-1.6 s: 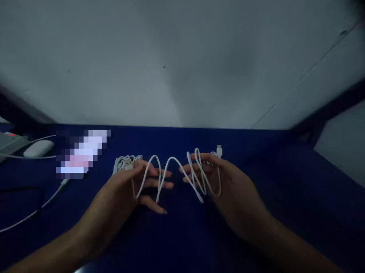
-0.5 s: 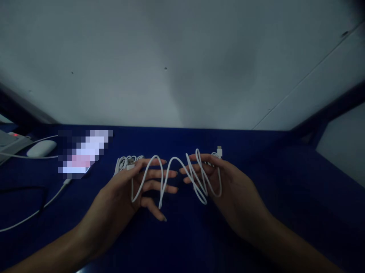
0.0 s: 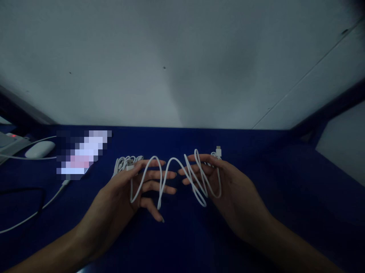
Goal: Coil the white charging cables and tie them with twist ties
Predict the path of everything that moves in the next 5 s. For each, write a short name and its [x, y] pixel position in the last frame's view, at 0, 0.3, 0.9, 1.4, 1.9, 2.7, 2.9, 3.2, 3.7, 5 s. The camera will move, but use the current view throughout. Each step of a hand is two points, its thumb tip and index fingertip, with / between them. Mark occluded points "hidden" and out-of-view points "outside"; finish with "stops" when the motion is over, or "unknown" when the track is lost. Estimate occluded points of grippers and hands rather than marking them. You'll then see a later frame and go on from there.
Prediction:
white charging cable: [177, 177] [177, 177] [178, 177] [176, 178] [177, 179] [179, 179] [179, 183] [179, 185] [178, 174] [175, 170]
left hand: [147, 161]/[167, 165] [147, 161]/[167, 165] [148, 163]/[166, 166] [150, 163]/[169, 168] [148, 166]/[168, 169] [148, 169]/[170, 173] [151, 171]/[171, 180] [151, 172]/[175, 184] [145, 168]/[160, 170] [137, 160]/[152, 150]
right hand: [204, 153]/[188, 160] [204, 153]/[190, 160] [203, 153]/[188, 161] [199, 153]/[187, 165] [202, 153]/[190, 167] [203, 153]/[191, 165] [203, 153]/[191, 166] [201, 154]/[190, 166] [207, 150]/[189, 160] [208, 152]/[197, 158]

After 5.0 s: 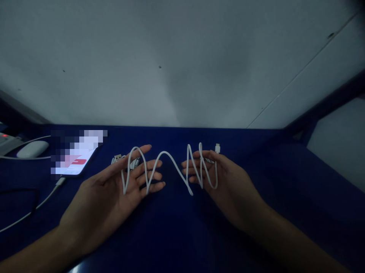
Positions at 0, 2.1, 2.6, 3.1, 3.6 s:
white charging cable: [171, 168] [171, 169] [173, 169] [166, 177] [163, 191]
left hand: [133, 158]/[148, 148] [135, 155]/[151, 141] [133, 154]/[150, 146] [148, 164]/[167, 156] [151, 167]/[165, 155]
right hand: [203, 150]/[194, 156] [202, 148]/[186, 154] [206, 145]/[193, 145] [189, 158]/[180, 146] [178, 180]/[173, 149]

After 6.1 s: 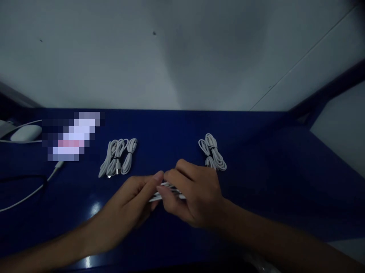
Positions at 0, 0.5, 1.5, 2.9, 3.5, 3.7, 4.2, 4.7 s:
left hand: [165, 177]/[154, 207] [159, 178]/[151, 209] [167, 182]/[161, 208] [167, 190]/[155, 212] [160, 187]/[165, 206] [158, 189]/[165, 210] [160, 184]/[162, 206] [166, 181]/[163, 213]
right hand: [161, 179]/[170, 193] [164, 174]/[173, 195] [169, 171]/[173, 189] [168, 172]/[175, 193] [169, 172]/[175, 196] [169, 172]/[178, 201] [166, 174]/[172, 194] [170, 168]/[178, 195]

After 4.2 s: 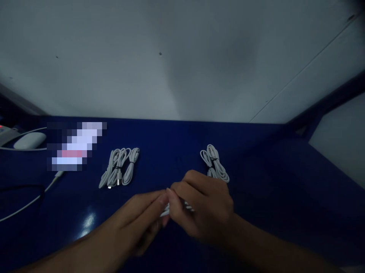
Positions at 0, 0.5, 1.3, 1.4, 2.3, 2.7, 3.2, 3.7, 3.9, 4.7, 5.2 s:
white charging cable: [169, 209] [172, 208] [171, 200] [171, 201] [171, 207] [174, 204] [173, 209] [175, 216] [175, 219] [163, 182] [150, 170]
left hand: [167, 197]/[167, 221] [173, 195]/[169, 229] [170, 205]/[173, 219] [170, 206]/[172, 216] [174, 211]/[178, 232] [172, 215]/[179, 215] [176, 211]/[180, 236] [180, 198]/[184, 239] [178, 206]/[171, 237] [160, 182]/[151, 210] [147, 171]/[142, 200]
right hand: [174, 187]/[178, 208] [177, 181]/[184, 210] [176, 178]/[183, 205] [175, 178]/[184, 206] [176, 184]/[187, 213] [177, 178]/[187, 208] [178, 183]/[186, 211] [180, 185]/[193, 218] [178, 190]/[191, 221] [191, 157]/[180, 164] [185, 168]/[188, 170]

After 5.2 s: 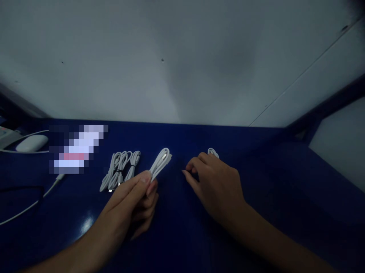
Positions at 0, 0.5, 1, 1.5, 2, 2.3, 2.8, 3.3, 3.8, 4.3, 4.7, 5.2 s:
white charging cable: [153, 173] [147, 167] [148, 167] [150, 168] [151, 171] [162, 184] [161, 182] [162, 182] [163, 184] [159, 181] [161, 182] [169, 191]
black twist tie: hidden hidden hidden hidden [191, 165] [189, 170] [183, 166] [175, 167] [162, 183] [156, 184] [159, 186] [166, 193]
left hand: [150, 173]/[145, 203] [146, 169]/[158, 175] [147, 165]/[161, 187] [146, 168]/[162, 188] [145, 173]/[166, 187] [158, 182]/[167, 210] [158, 183]/[165, 211] [155, 182]/[151, 213] [155, 184]/[149, 216] [149, 174]/[144, 213] [156, 174]/[145, 211] [164, 185]/[167, 218]
right hand: [187, 171]/[191, 173] [178, 176]/[178, 180] [176, 178]/[174, 181] [176, 179]/[172, 181] [186, 154]/[185, 161] [181, 160]/[180, 164] [178, 165]/[177, 168] [178, 171]/[177, 169] [169, 185]/[168, 180] [167, 185]/[166, 189] [169, 186]/[164, 192] [160, 210]/[168, 209]

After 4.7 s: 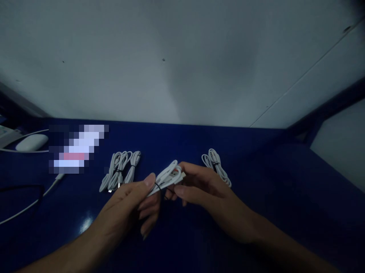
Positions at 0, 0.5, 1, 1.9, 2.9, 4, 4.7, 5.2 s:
white charging cable: [161, 183] [168, 192] [167, 195] [170, 190] [167, 194] [166, 200] [166, 188] [169, 204]
black twist tie: [158, 187] [165, 194] [164, 198] [170, 192] [170, 191] [168, 189] [174, 192] [172, 193]
left hand: [155, 174]/[144, 212] [164, 186]/[167, 220] [163, 184]/[165, 228] [167, 192]/[169, 159] [168, 184]/[164, 162] [162, 177]/[166, 161] [171, 191]/[172, 182] [165, 182]/[168, 161]
right hand: [169, 187]/[163, 193] [159, 212]/[167, 211] [159, 214]/[175, 224] [172, 190]/[184, 215] [168, 186]/[176, 209] [179, 189]/[182, 208] [175, 193]/[184, 210] [170, 197]/[189, 213]

